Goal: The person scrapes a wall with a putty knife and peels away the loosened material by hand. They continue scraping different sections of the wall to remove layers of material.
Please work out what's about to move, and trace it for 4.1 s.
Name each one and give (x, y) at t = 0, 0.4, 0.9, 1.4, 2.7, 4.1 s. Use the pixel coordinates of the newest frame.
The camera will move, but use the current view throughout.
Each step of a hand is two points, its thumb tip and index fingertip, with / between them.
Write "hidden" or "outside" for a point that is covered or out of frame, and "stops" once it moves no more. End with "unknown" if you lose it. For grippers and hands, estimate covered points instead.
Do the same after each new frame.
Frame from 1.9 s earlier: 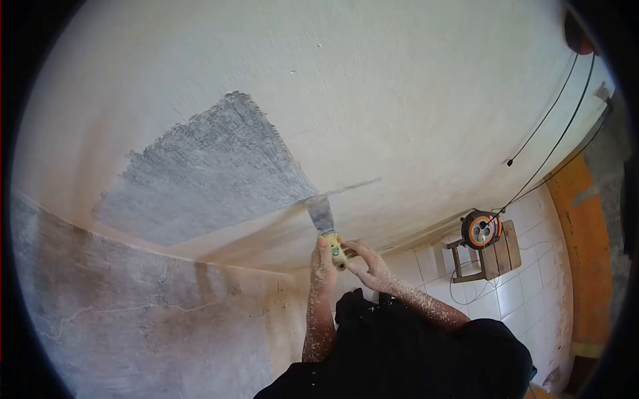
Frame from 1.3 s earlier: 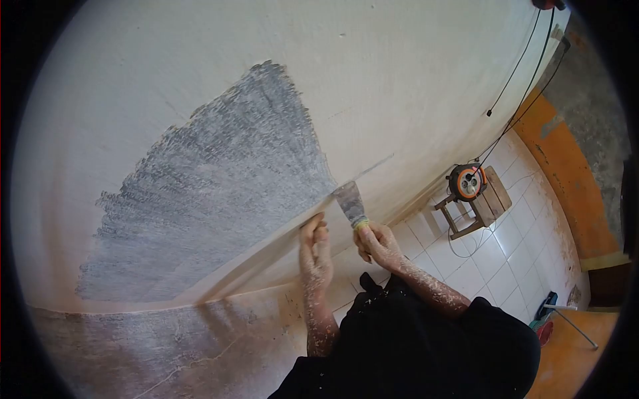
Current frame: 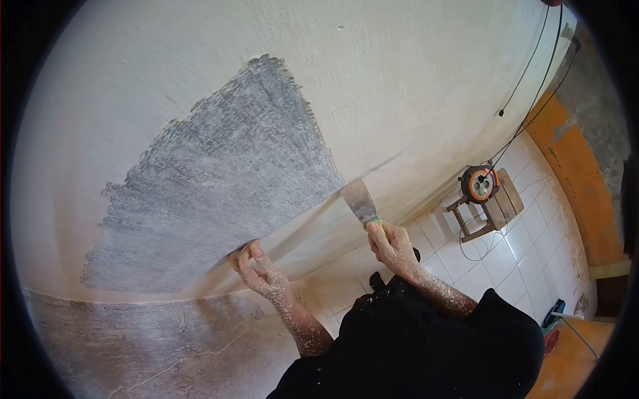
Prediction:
putty knife with yellow-green handle: (368, 216) (366, 206) (374, 211) (376, 208) (384, 203) (395, 200)
left hand: (255, 250)/(256, 244) (255, 249)/(257, 246) (254, 251)/(258, 245) (255, 254)/(259, 247) (292, 234)/(302, 235) (306, 225)/(309, 224)
right hand: (371, 220)/(375, 244) (368, 217)/(368, 237) (377, 213)/(379, 240) (382, 210)/(383, 238) (389, 205)/(393, 233) (395, 199)/(400, 224)

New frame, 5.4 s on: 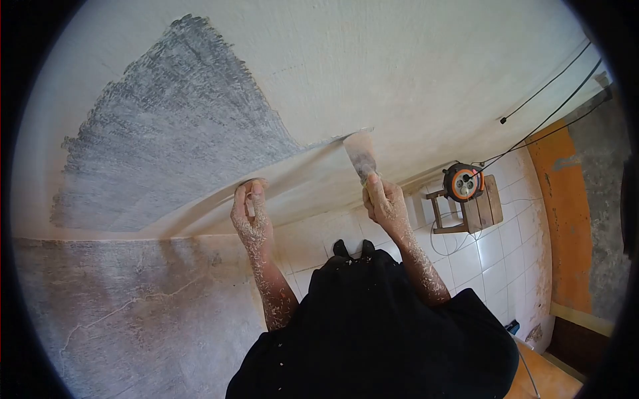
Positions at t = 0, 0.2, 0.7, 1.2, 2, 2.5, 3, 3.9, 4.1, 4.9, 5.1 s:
putty knife with yellow-green handle: (367, 173) (363, 171) (358, 174) (355, 173) (340, 186) (342, 188) (340, 181) stops
right hand: (372, 174)/(369, 203) (367, 174)/(367, 201) (357, 180)/(359, 206) (352, 180)/(354, 202) (337, 190)/(342, 211) (339, 193)/(344, 209) (336, 189)/(339, 206) (334, 185)/(345, 206) stops

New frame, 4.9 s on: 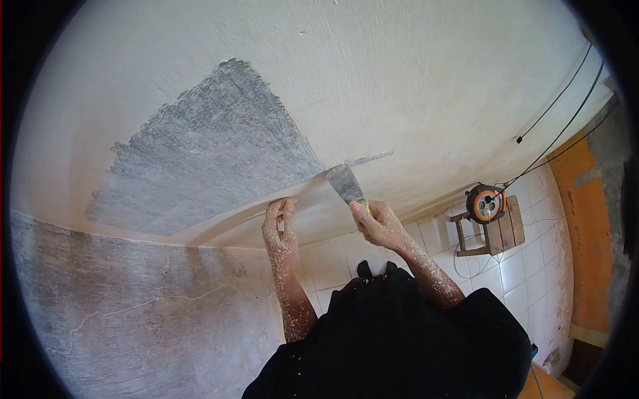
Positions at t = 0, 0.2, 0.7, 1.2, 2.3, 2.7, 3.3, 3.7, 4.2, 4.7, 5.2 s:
putty knife with yellow-green handle: (355, 199) (358, 202) (349, 198) (343, 199) (346, 206) (345, 202) (346, 201) (346, 202) (341, 204) (332, 203) (337, 200)
left hand: (289, 205)/(292, 201) (288, 205)/(292, 201) (291, 207)/(293, 203) (335, 226)/(354, 216) (348, 216)/(347, 209) (347, 214)/(347, 208) (348, 215)/(348, 206) (346, 213)/(345, 206) (339, 216)/(342, 209) (333, 216)/(330, 210) (337, 215)/(334, 210)
right hand: (353, 205)/(362, 225) (356, 207)/(364, 228) (347, 204)/(355, 222) (341, 208)/(343, 221) (445, 150)/(444, 142) (444, 150)/(443, 143) stops

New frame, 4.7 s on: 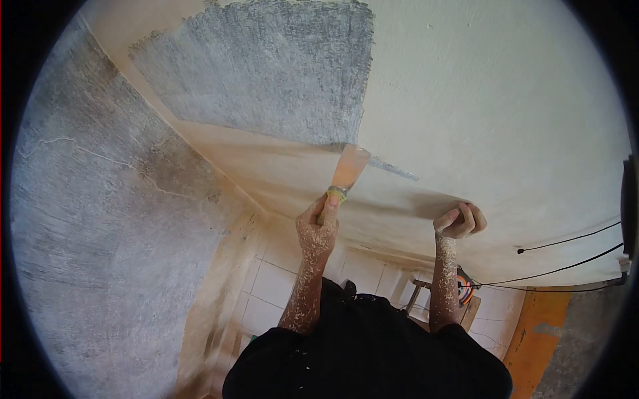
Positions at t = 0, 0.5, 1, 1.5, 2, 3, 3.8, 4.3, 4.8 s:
putty knife with yellow-green handle: (339, 188) (344, 188) (345, 196) (351, 198) (359, 196) (354, 199) (359, 199) (363, 196) (364, 195)
left hand: (333, 198)/(333, 193) (336, 200)/(335, 195) (340, 206)/(339, 199) (346, 206)/(344, 199) (352, 207)/(351, 202) (351, 208)/(352, 202) (353, 209)/(353, 203) (358, 208)/(359, 202) (359, 209)/(359, 204)
right hand: (457, 209)/(462, 204) (456, 208)/(463, 202) (450, 206)/(470, 198) (453, 204)/(477, 195) stops

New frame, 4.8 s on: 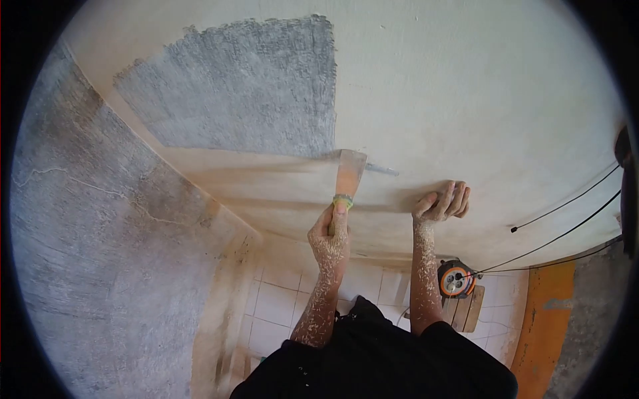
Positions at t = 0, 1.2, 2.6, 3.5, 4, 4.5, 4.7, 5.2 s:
putty knife with yellow-green handle: (343, 197) (348, 203) (345, 200) (334, 196) (329, 191) (329, 187) (334, 184) (331, 181)
left hand: (339, 210)/(340, 206) (343, 212)/(342, 207) (342, 213)/(341, 209) (331, 205)/(334, 203) (323, 202)/(323, 200) (324, 197)/(322, 192) (326, 193)/(326, 187) (326, 192)/(326, 187)

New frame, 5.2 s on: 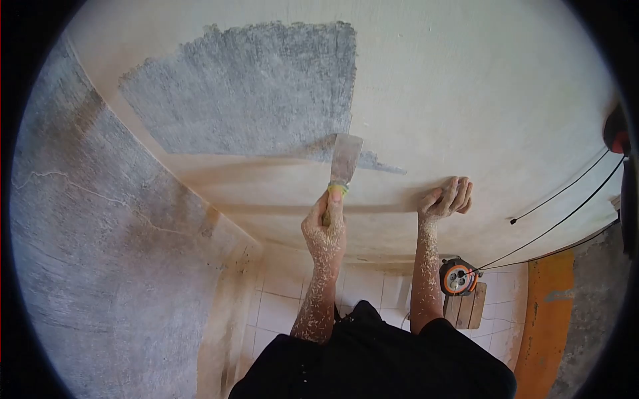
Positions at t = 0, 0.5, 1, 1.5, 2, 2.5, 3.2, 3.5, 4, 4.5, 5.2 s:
putty knife with yellow-green handle: (339, 182) (338, 197) (339, 197) (341, 192) (341, 187) (342, 203) (345, 196) (354, 196) (360, 194) (354, 199) (354, 187)
left hand: (336, 192)/(334, 188) (336, 204)/(332, 200) (338, 207)/(334, 202) (338, 205)/(334, 200) (339, 201)/(335, 194) (341, 208)/(339, 205) (345, 207)/(342, 204) (352, 204)/(353, 203) (356, 201)/(359, 199) (352, 205)/(356, 202) (345, 194)/(353, 193)
right hand: (439, 189)/(456, 176) (440, 190)/(455, 176) (439, 191)/(455, 177) (440, 190)/(456, 177) (440, 190)/(455, 176) (450, 189)/(489, 180) (427, 198)/(480, 182) (428, 198)/(482, 180) unknown

